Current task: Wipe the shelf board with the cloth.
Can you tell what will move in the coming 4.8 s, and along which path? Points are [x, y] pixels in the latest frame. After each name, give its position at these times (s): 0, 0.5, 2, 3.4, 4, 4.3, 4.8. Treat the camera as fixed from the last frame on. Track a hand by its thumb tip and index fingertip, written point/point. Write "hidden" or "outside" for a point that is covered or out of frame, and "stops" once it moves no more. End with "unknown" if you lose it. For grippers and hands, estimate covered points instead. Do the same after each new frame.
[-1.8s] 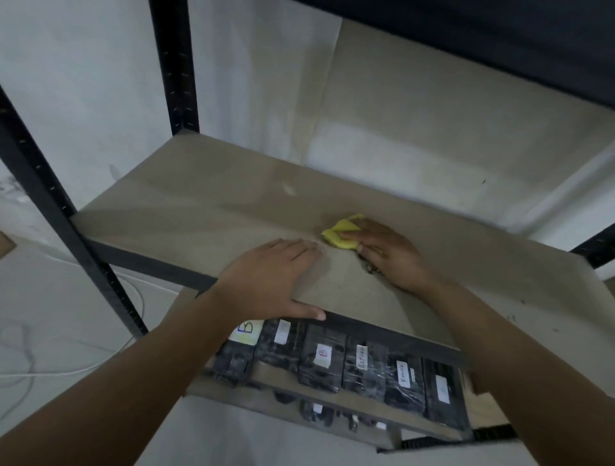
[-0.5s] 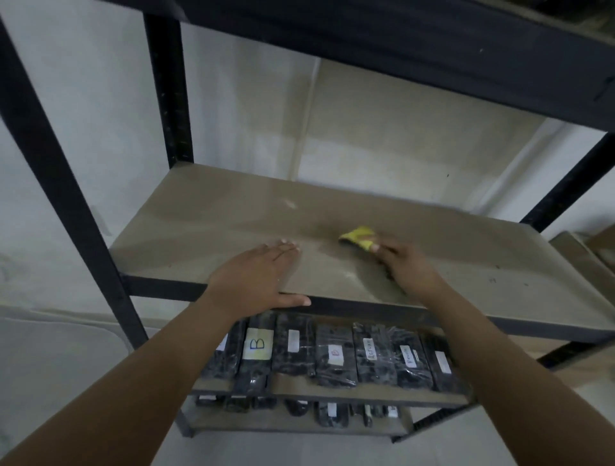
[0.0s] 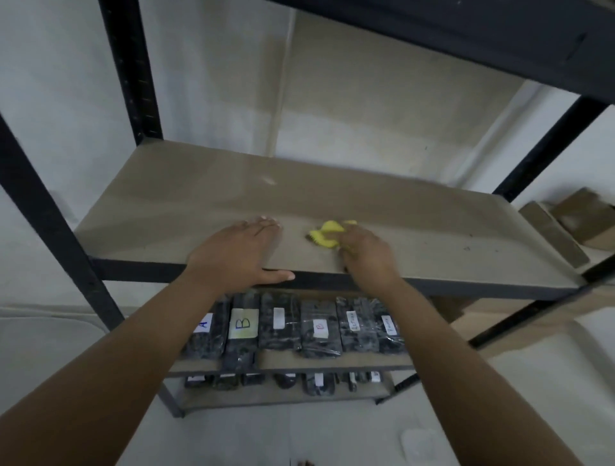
yellow cloth: [329, 233] [378, 225] [324, 182] [277, 183] [266, 189] [301, 168] [290, 187]
left hand: [295, 274]/[282, 217] [294, 274]/[282, 218] [253, 261]/[229, 205] [251, 263]/[209, 229] [249, 263]/[208, 227] [251, 260]/[209, 227] [246, 262]/[211, 228]
right hand: [340, 249]/[325, 232] [377, 235]/[379, 221] [318, 194]/[321, 176] [280, 192]/[271, 180] [275, 195]/[265, 185] [295, 177]/[296, 162] [294, 186]/[287, 186]

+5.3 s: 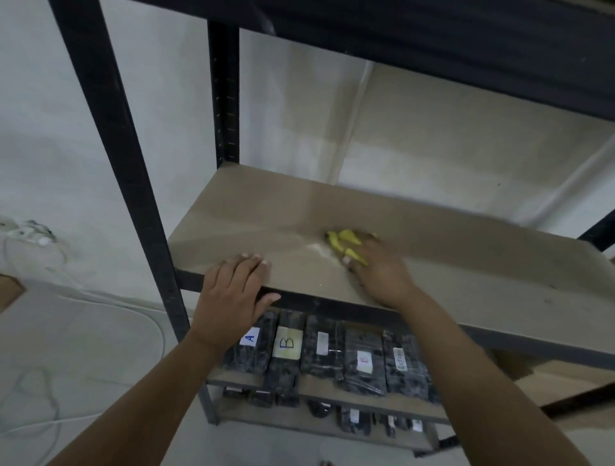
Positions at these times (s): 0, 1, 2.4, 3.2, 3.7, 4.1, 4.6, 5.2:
yellow cloth: [346, 245] [319, 286] [350, 230] [285, 197] [304, 178] [270, 234] [302, 198] [270, 241]
left hand: [275, 286]/[256, 260] [271, 282]/[258, 260] [269, 283]/[257, 261] [272, 285]/[257, 262] [269, 286]/[258, 261] [267, 291]/[261, 265] [204, 299]/[239, 263] [124, 195]/[142, 189]
right hand: [344, 256]/[338, 236] [324, 292]/[309, 287] [348, 240]/[352, 223] [291, 208]/[280, 191] [301, 184]/[301, 173] [274, 241]/[261, 233] [299, 208]/[304, 194] [269, 249]/[264, 234]

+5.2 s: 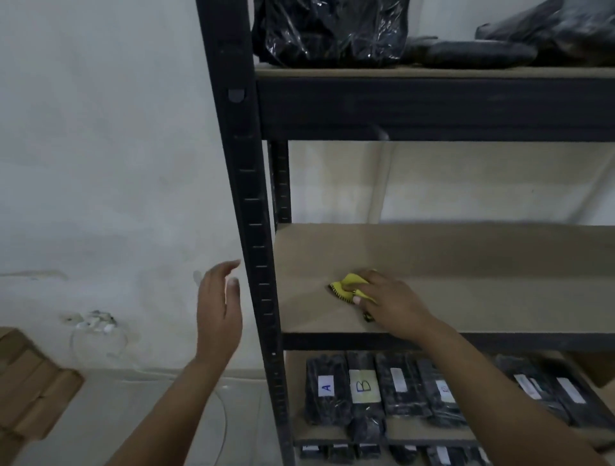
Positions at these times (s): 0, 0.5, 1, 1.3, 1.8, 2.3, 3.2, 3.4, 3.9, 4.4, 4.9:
yellow cloth: [351, 288] [349, 281] [319, 266] [338, 240] [293, 271] [305, 219] [285, 235] [294, 263] [291, 276] [287, 291] [290, 308]
left hand: [236, 276]/[242, 267] [272, 283]/[270, 263] [274, 288]/[256, 263] [272, 289]/[258, 265] [274, 292]/[260, 272] [279, 287]/[261, 270] [278, 290]/[261, 271] [279, 290]/[262, 272] [273, 295]/[262, 271] stops
right hand: [353, 296]/[342, 283] [356, 287]/[348, 278] [323, 278]/[313, 260] [348, 248]/[338, 242] [300, 278]/[284, 267] [300, 225]/[305, 220] [282, 245]/[280, 240] [299, 269]/[286, 264] [279, 275]/[266, 271] [289, 299]/[280, 300] [295, 321]/[279, 316]

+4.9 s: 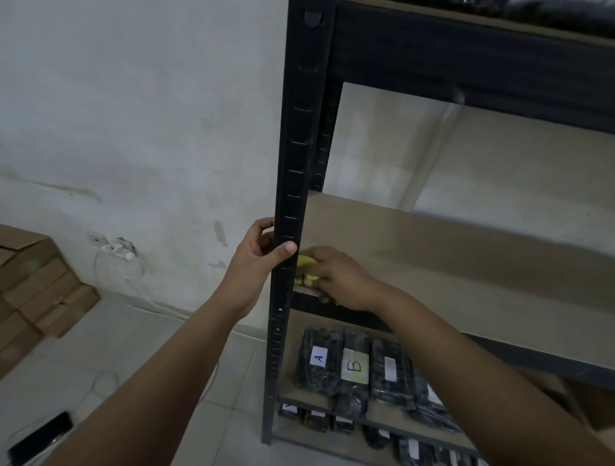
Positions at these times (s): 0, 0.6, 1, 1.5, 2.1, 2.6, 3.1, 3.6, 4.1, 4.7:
yellow cloth: [307, 269] [401, 227] [384, 210] [325, 215] [421, 220] [384, 306] [311, 269] [379, 282] [321, 236] [453, 301]
right hand: [309, 283]/[294, 275] [396, 238]/[399, 221] [381, 211]/[379, 206] [330, 222]/[325, 208] [418, 219]/[408, 223] [401, 319]/[377, 307] [301, 285]/[296, 265] [377, 294]/[377, 286] [318, 241]/[323, 224] [449, 316]/[453, 296]

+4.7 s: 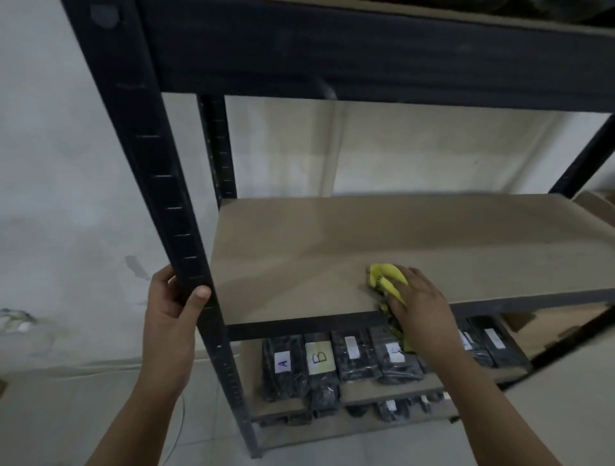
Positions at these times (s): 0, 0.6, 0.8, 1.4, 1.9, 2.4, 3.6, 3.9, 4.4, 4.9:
yellow cloth: [386, 282] [367, 263] [354, 261] [327, 206] [441, 257] [322, 202] [427, 219] [423, 198] [543, 267] [486, 241]
left hand: [210, 282]/[193, 262] [331, 260]/[325, 235] [319, 252]/[310, 230] [318, 253]/[308, 231] [315, 252]/[305, 229] [310, 250]/[298, 230] [413, 239]/[408, 223] [411, 240]/[408, 222] [416, 241]/[410, 224] [476, 236]/[467, 225]
right hand: [386, 297]/[386, 276] [359, 282]/[362, 262] [351, 275]/[342, 263] [323, 209]/[323, 199] [439, 261]/[440, 266] [322, 211]/[322, 195] [430, 223]/[425, 210] [429, 203]/[422, 191] [547, 274]/[547, 260] [494, 245]/[487, 225]

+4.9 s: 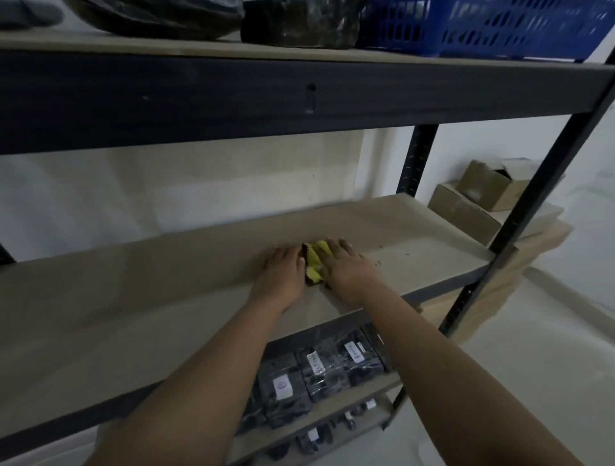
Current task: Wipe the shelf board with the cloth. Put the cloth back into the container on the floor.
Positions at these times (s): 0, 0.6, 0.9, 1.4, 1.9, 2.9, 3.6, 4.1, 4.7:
yellow cloth: [316, 260] [335, 206] [374, 233] [359, 213] [438, 210] [150, 396] outside outside outside
left hand: [300, 258]/[298, 245] [303, 260]/[294, 243] [301, 258]/[291, 245] [318, 252]/[308, 235] [320, 253]/[311, 237] [86, 434]/[104, 408] outside outside outside
right hand: [321, 264]/[318, 243] [328, 216]/[340, 203] [372, 250]/[377, 241] [358, 220]/[361, 204] [431, 221]/[438, 212] [175, 406]/[153, 378] outside/[349, 462] outside outside

